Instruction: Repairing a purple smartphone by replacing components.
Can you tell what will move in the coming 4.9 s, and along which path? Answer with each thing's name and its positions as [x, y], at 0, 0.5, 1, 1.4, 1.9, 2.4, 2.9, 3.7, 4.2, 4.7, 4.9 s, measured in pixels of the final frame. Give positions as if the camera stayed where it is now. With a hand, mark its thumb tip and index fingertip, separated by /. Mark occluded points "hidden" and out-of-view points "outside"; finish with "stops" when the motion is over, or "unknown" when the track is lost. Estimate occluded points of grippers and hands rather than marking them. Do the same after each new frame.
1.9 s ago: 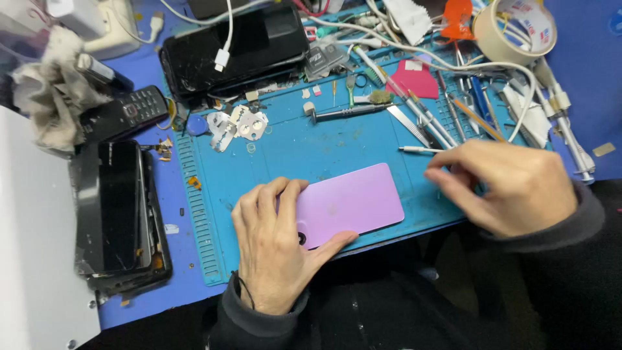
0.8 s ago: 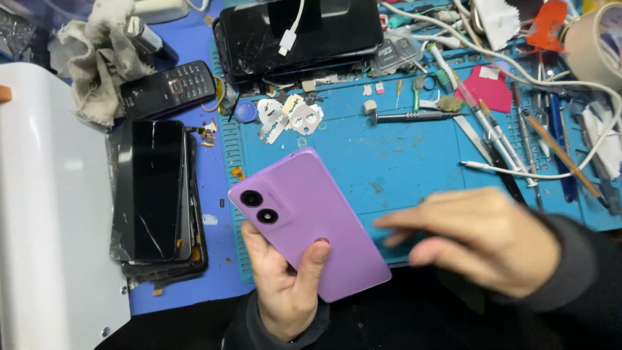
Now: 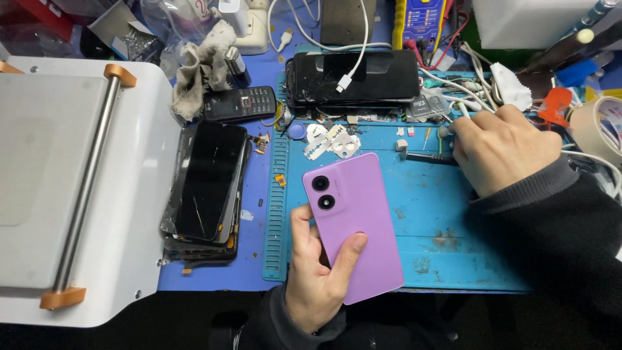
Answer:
purple smartphone: [353, 228] [354, 225] [361, 235] [362, 238] [362, 235] [362, 234] [360, 236] [359, 238] [364, 243] [360, 235] [359, 236]
small black ring: hidden hidden hidden hidden [445, 211] [453, 224] [453, 142] [448, 153] stops
wire SIM ejector pin: hidden hidden hidden hidden [460, 199] [460, 199] [460, 199] [441, 203] [430, 206] hidden hidden
left hand: [361, 238]/[336, 208] [356, 230]/[338, 190] [359, 222]/[369, 196] [363, 229]/[371, 196] [363, 227]/[369, 195] [362, 227]/[367, 195] [360, 231]/[365, 202] [359, 226]/[364, 194] [364, 227]/[368, 194] [359, 224]/[369, 197] [357, 225]/[367, 197]
right hand: [459, 146]/[466, 139] [504, 140]/[487, 116] [451, 242]/[434, 217] [494, 211]/[487, 190] [457, 222]/[458, 206] [486, 236]/[492, 213] [454, 165]/[455, 155] [475, 213]/[456, 193] [460, 231]/[437, 211] [431, 236]/[433, 219] [432, 235]/[433, 212]

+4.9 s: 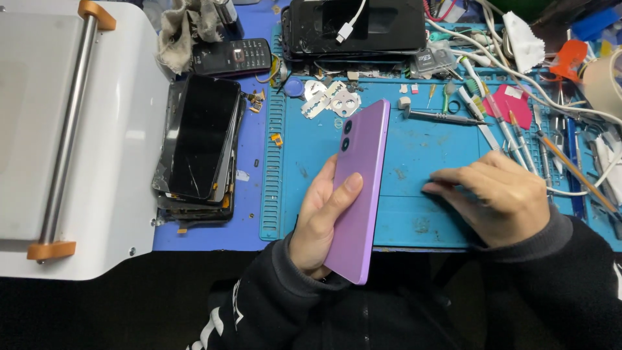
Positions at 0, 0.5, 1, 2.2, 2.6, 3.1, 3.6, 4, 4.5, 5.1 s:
purple smartphone: [358, 191] [358, 197] [360, 194] [371, 193] [372, 192] [372, 194] [371, 198] [375, 197] [324, 186] [328, 192]
wire SIM ejector pin: hidden hidden hidden [417, 130] [417, 133] [411, 135] [410, 138] [419, 139] [392, 122] [370, 108]
left hand: [356, 177]/[367, 151] [359, 179]/[372, 150] [359, 177]/[368, 147] [373, 178]/[376, 151] [373, 178]/[380, 151] [374, 180]/[382, 148] [377, 182]/[379, 137] [375, 187]/[369, 134] [309, 176]/[321, 132] [324, 163]/[330, 139]
right hand: [432, 192]/[435, 168] [440, 181]/[437, 158] [442, 194]/[438, 176] [420, 131]/[431, 123] [419, 132]/[433, 123] [421, 141]/[425, 124] [432, 148]/[418, 132] [425, 148]/[435, 135] [388, 151]/[387, 135] [390, 101]/[395, 90]

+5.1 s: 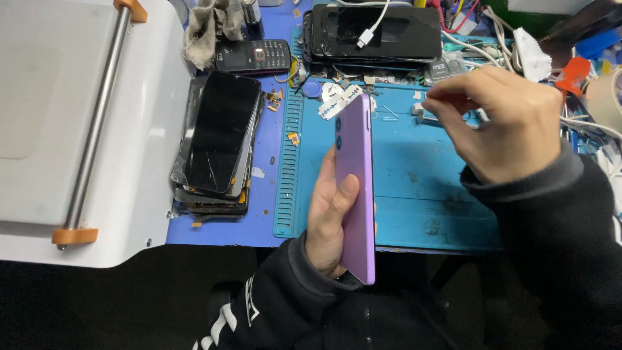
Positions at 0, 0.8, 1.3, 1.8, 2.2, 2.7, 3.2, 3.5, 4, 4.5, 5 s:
purple smartphone: [356, 187] [416, 186] [426, 206] [422, 208] [451, 196] stops
SIM card tray: hidden hidden hidden hidden [394, 151] [362, 136] [362, 138] [362, 139] [363, 138] [366, 139] [366, 132]
left hand: [360, 156]/[358, 136] [396, 180]/[402, 132] [406, 154]/[401, 157] [394, 158]/[382, 163] [380, 153]/[369, 160] [356, 145]/[347, 153] [364, 160]/[348, 139] [362, 158]/[348, 159] [365, 157]/[366, 136] [362, 155]/[367, 138] [365, 148]/[372, 128]
right hand: [428, 100]/[435, 90] [434, 182]/[427, 160] [436, 188]/[438, 165] [431, 194]/[434, 169] [465, 178]/[468, 153] [469, 176]/[476, 153] stops

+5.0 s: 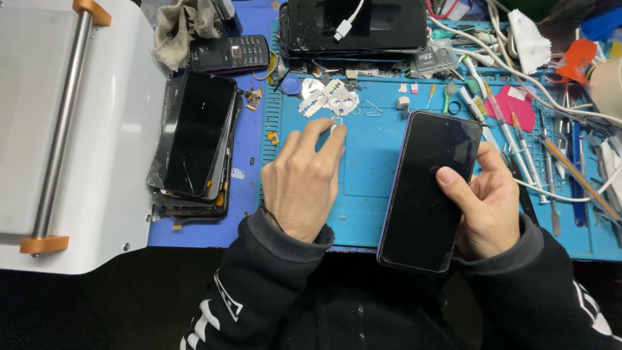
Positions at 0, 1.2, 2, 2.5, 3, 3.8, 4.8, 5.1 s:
SIM card tray: [335, 134] [337, 135] [340, 135] [337, 131] [339, 156] hidden [337, 142] [336, 149]
left hand: [336, 150]/[340, 129] [328, 155]/[338, 146] [342, 155]/[333, 147] [324, 151]/[323, 166] [315, 178]/[317, 172] [355, 147]/[350, 122] [341, 157]/[333, 156] [355, 162]/[348, 160]

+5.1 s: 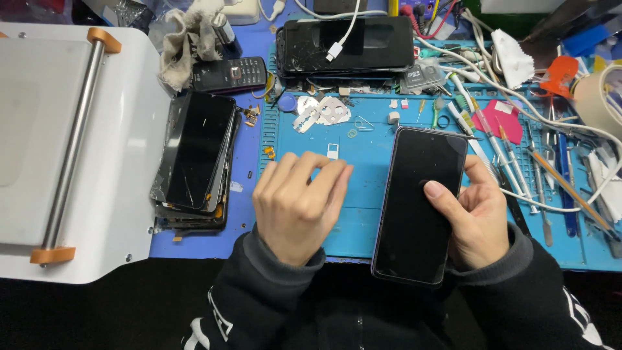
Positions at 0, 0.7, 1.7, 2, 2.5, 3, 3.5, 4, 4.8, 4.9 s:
purple smartphone: [419, 206] [409, 192] [428, 214] [409, 193] [325, 236] [316, 227] [324, 232] stops
silver plate with round holes: [334, 111] [334, 111] [334, 111] [334, 111] [334, 111] [334, 111] [335, 109] [333, 112] [289, 151] [289, 151]
left hand: [346, 170]/[340, 168] [371, 246]/[365, 196] [427, 295]/[408, 249] [399, 273]/[375, 248] [343, 241]/[355, 221] [336, 226]/[344, 208] [348, 227]/[348, 203] [346, 233]/[349, 213] [342, 229]/[347, 211] [341, 230]/[348, 210]
right hand: [430, 186]/[438, 157] [440, 182]/[436, 154] [417, 252]/[419, 159] [419, 218]/[419, 192] [406, 244]/[392, 214] [351, 117]/[347, 106] [329, 116]/[325, 89] [332, 111]/[338, 92] [344, 79]/[345, 67] [354, 96]/[355, 86]

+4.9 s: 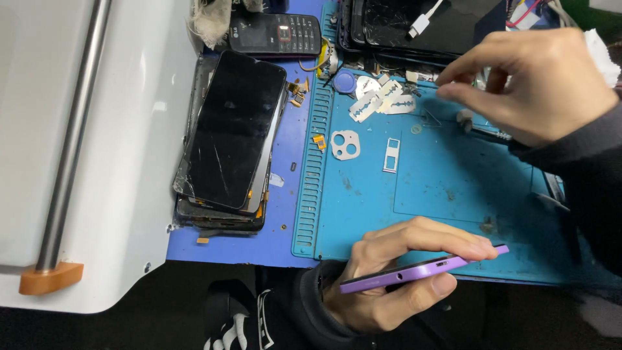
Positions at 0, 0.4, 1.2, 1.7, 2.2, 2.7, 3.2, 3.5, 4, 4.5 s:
purple smartphone: [424, 270] [420, 268] [421, 258] [423, 254] [426, 259] [433, 267] [431, 271] [438, 275] stops
double-edge razor blade: [389, 94] [380, 94] [371, 79] [386, 73] [466, 61] [551, 132] [566, 179] [500, 204] [493, 205] [485, 208]
left hand: [454, 279]/[464, 253] [448, 274]/[459, 252] [451, 266]/[462, 243] [450, 264]/[461, 240] [449, 264]/[467, 243] [451, 271]/[469, 239] [447, 272]/[459, 234] [453, 277]/[463, 238] [452, 277]/[463, 241] [453, 282]/[463, 239]
right hand: [449, 90]/[452, 77] [399, 105]/[393, 81] [405, 98]/[388, 77] [403, 83]/[401, 68] [497, 58]/[475, 66] [588, 138]/[564, 131] [596, 197]/[603, 171] [532, 238]/[516, 206] [501, 221]/[509, 197] [497, 222]/[503, 187]

